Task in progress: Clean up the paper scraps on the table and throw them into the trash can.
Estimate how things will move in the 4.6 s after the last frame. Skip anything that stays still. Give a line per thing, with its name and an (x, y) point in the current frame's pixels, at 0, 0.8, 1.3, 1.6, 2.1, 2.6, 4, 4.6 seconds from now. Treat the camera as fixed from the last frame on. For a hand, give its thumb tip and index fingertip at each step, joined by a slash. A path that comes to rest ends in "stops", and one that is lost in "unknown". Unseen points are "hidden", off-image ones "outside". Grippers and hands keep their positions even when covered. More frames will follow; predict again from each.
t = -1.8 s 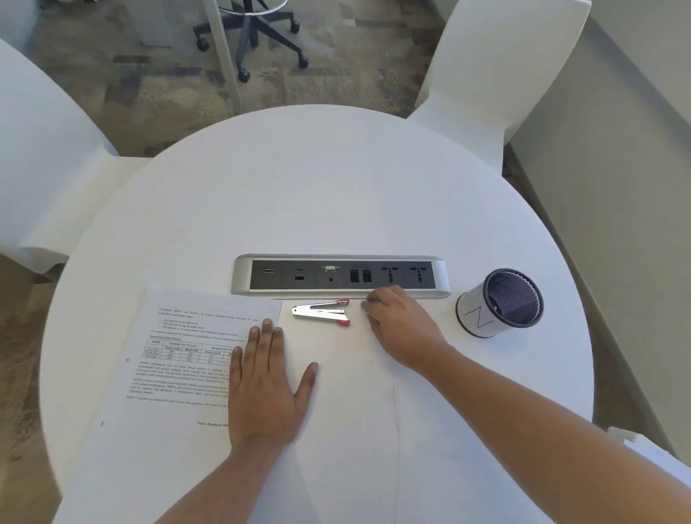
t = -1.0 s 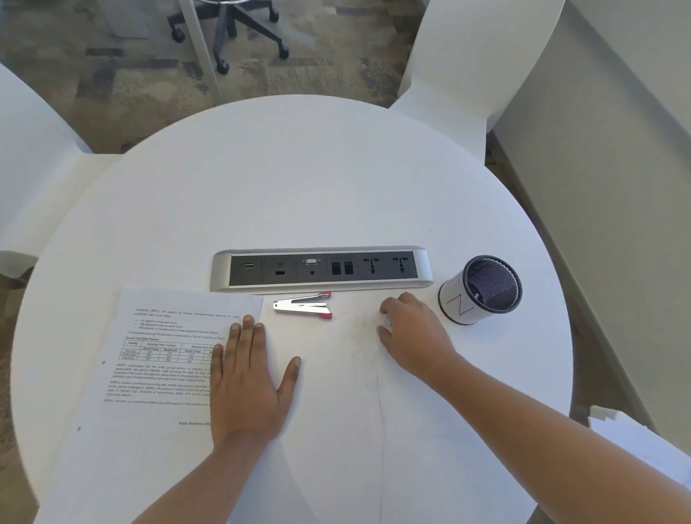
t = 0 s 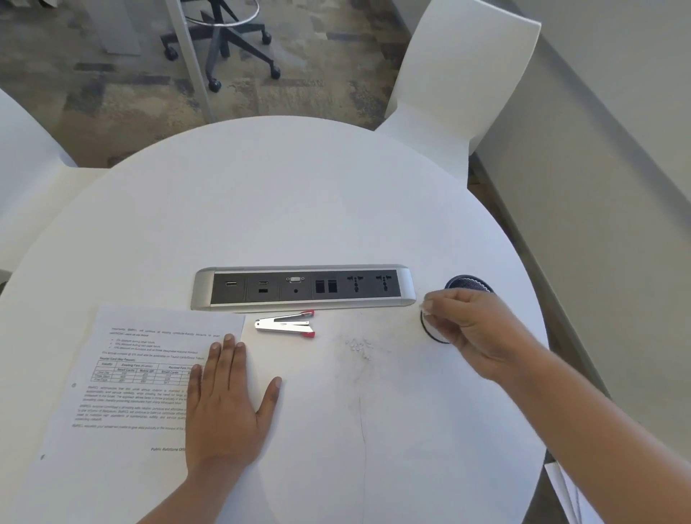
tiny paper scraps: (357, 347) (357, 347) (357, 347) (357, 347) (350, 338) (356, 347) (361, 353) (482, 299)
right hand: (423, 308)/(428, 305) (499, 298)/(482, 294) (408, 334)/(400, 309) (341, 379)/(369, 328) (376, 353)/(353, 337) (381, 362)/(360, 352) (368, 357)/(365, 353) (482, 294)/(491, 293)

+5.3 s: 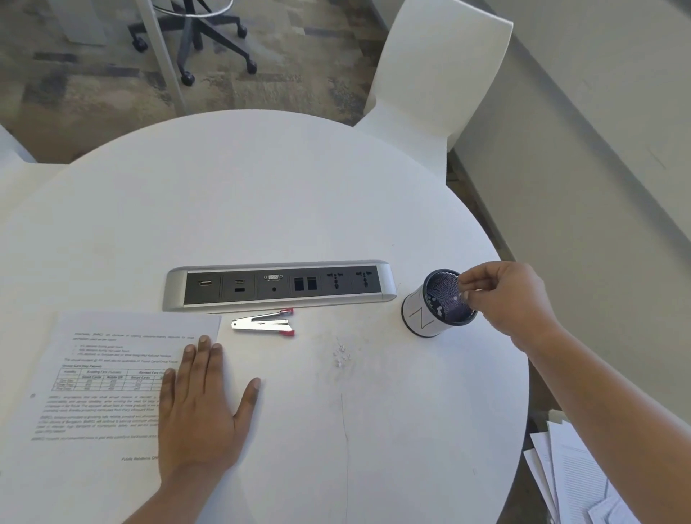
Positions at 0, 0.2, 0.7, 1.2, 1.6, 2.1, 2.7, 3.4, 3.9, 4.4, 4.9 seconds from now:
tiny paper scraps: (459, 296) (339, 358) stops
right hand: (470, 294)/(460, 286) (464, 290)/(458, 281) (394, 355)/(384, 359) (342, 357)/(350, 348) (380, 347)/(362, 345) (346, 358)/(343, 362) (350, 360)/(346, 367) (364, 337)/(367, 333) (465, 292)/(466, 289) (471, 295)/(464, 288) (402, 329)/(393, 327)

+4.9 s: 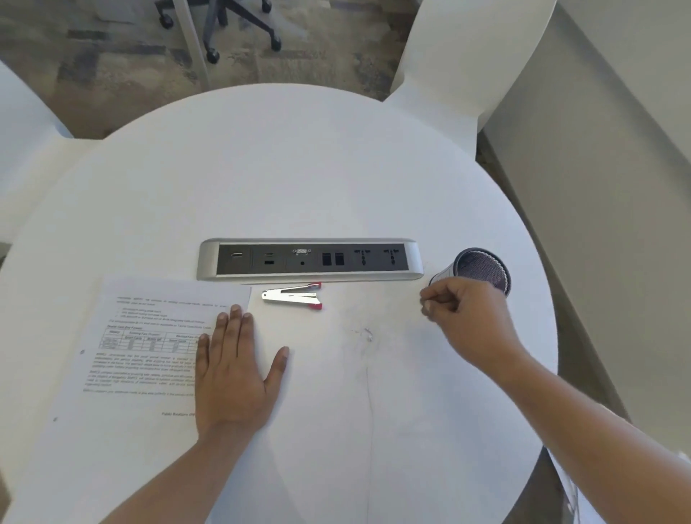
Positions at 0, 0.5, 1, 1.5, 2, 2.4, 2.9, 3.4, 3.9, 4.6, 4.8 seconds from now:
tiny paper scraps: (367, 334) (367, 334) (367, 334) (374, 325) (381, 315) (493, 265) (489, 268) (353, 333) (353, 333) (413, 306) (431, 298)
right hand: (432, 305)/(423, 302) (389, 317)/(369, 318) (385, 322)/(372, 325) (367, 334)/(354, 339) (384, 316)/(383, 318) (501, 277)/(494, 273) (503, 275)/(490, 267) (504, 270)/(485, 261) (392, 327)/(375, 329) (367, 340)/(354, 345) (357, 338)/(352, 333)

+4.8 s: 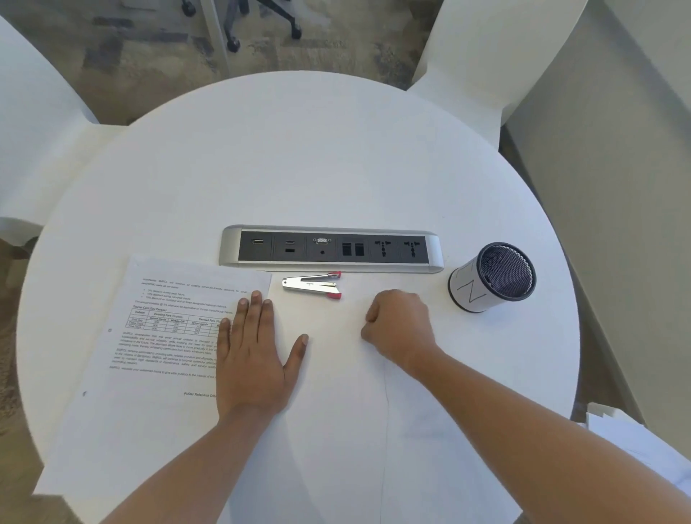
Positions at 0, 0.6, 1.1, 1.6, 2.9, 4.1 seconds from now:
tiny paper scraps: (453, 291) (513, 267) hidden hidden hidden hidden
right hand: (376, 328)/(371, 323) (519, 268)/(514, 264) (511, 260)/(501, 256) (386, 327)/(373, 325) (516, 261)/(512, 257) (380, 334)/(377, 343)

